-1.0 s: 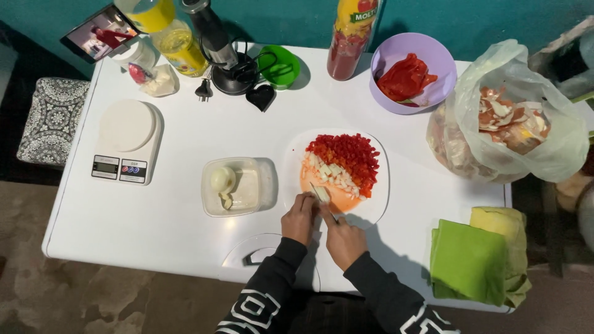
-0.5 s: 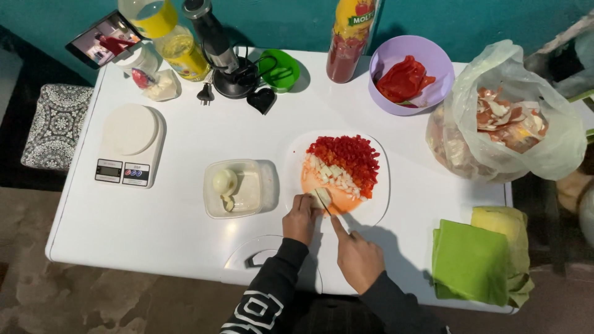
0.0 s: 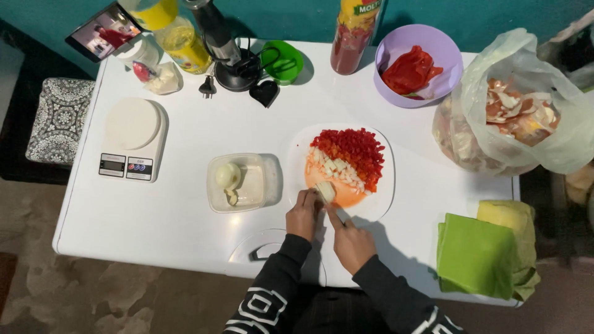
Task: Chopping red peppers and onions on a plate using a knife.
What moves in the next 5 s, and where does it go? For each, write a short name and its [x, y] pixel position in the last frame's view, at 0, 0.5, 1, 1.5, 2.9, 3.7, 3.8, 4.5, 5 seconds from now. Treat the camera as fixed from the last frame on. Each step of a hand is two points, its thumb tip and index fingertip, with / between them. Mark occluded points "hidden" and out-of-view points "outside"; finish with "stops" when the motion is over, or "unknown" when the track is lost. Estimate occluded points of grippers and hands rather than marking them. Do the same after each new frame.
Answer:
small kitchen knife: [328, 202] [333, 211] [337, 217] [329, 207] [360, 207] [346, 205] [347, 203] [343, 210] [335, 199]
left hand: [316, 206]/[316, 198] [319, 207]/[314, 201] [319, 206]/[316, 201] [319, 207]/[317, 199] [324, 197]/[348, 181] [324, 206]/[319, 177] [326, 206]/[320, 177] [328, 205]/[321, 182] [326, 206]/[322, 186]
right hand: [342, 238]/[333, 208] [343, 239]/[334, 210] [355, 253]/[344, 224] [342, 236]/[333, 207] [371, 236]/[367, 213] [353, 232]/[351, 208] [354, 230]/[352, 207] [357, 239]/[350, 212] [344, 224]/[340, 201]

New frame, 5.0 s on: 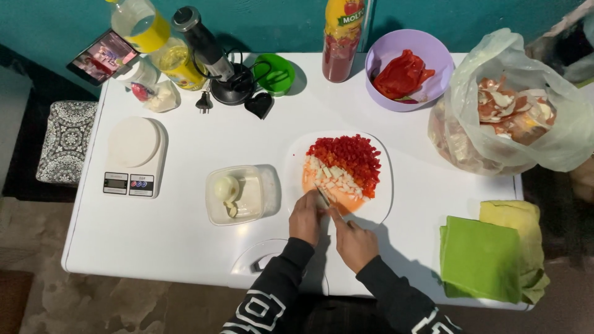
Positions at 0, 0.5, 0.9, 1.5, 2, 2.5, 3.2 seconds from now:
small kitchen knife: [329, 204] [339, 219] [327, 208] [333, 217] [323, 209] [322, 207] [330, 215]
right hand: [339, 229]/[334, 206] [358, 248]/[347, 221] [343, 238]/[335, 213] [355, 248]/[345, 223] [338, 235]/[326, 209] [337, 232]/[323, 205] [349, 242]/[333, 215]

